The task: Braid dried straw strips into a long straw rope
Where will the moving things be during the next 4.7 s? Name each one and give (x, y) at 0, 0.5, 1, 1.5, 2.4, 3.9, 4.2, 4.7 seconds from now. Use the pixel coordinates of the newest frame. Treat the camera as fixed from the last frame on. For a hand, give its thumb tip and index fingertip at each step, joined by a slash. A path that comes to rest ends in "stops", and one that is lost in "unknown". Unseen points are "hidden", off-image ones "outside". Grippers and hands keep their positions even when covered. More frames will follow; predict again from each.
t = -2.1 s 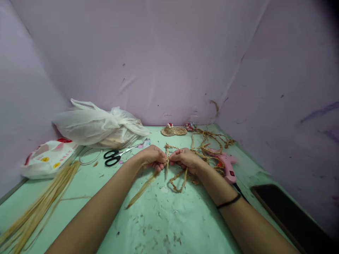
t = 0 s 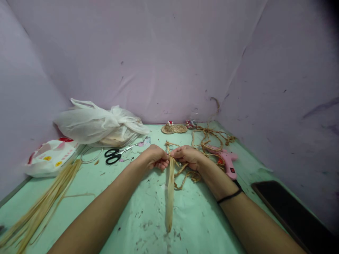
right hand: (170, 156)/(171, 157) (167, 157)/(170, 159) (169, 157)/(169, 157) (170, 155)/(170, 152) (171, 158)/(177, 162) (171, 161)/(172, 164) (176, 161)/(174, 162) (173, 156)/(173, 160)

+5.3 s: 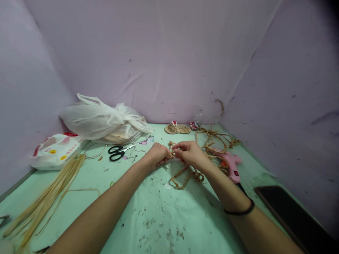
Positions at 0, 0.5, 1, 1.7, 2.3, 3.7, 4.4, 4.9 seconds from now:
left hand: (171, 158)/(170, 157) (171, 157)/(171, 158) (173, 154)/(171, 155) (169, 151)/(164, 151) (171, 156)/(167, 155) (169, 158)/(163, 156) (173, 159)/(167, 162) (174, 161)/(172, 162)
right hand: (175, 151)/(171, 150) (175, 153)/(174, 154) (178, 155)/(175, 158) (173, 154)/(169, 152) (175, 154)/(180, 156) (180, 150)/(180, 151) (172, 156)/(174, 160) (175, 160)/(176, 159)

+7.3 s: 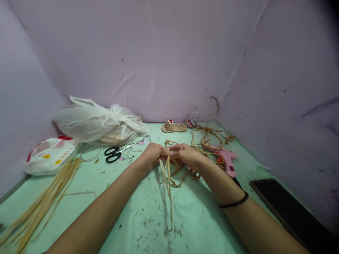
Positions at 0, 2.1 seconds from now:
left hand: (167, 156)/(167, 156) (171, 162)/(170, 162)

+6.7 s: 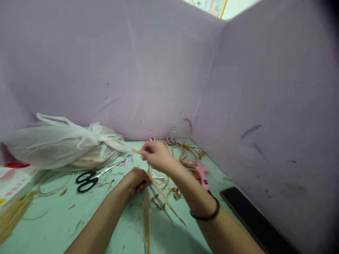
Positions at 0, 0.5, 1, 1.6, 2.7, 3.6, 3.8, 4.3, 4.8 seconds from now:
single straw strip: (139, 152) (163, 198) (164, 198) (165, 193) (165, 193) hidden hidden hidden hidden
right hand: (136, 156)/(136, 160) (159, 175)/(158, 177) (157, 178)/(158, 183) (156, 175)/(157, 182) (155, 180)/(156, 186) (153, 180)/(155, 183) (153, 181)/(155, 181) (155, 181)/(151, 181) (153, 182)/(151, 182)

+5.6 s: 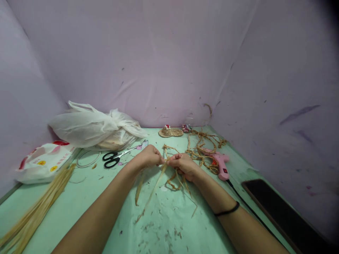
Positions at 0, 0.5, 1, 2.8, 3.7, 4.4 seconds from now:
left hand: (163, 164)/(163, 165) (164, 164)/(163, 166) (175, 170)/(173, 171) unknown

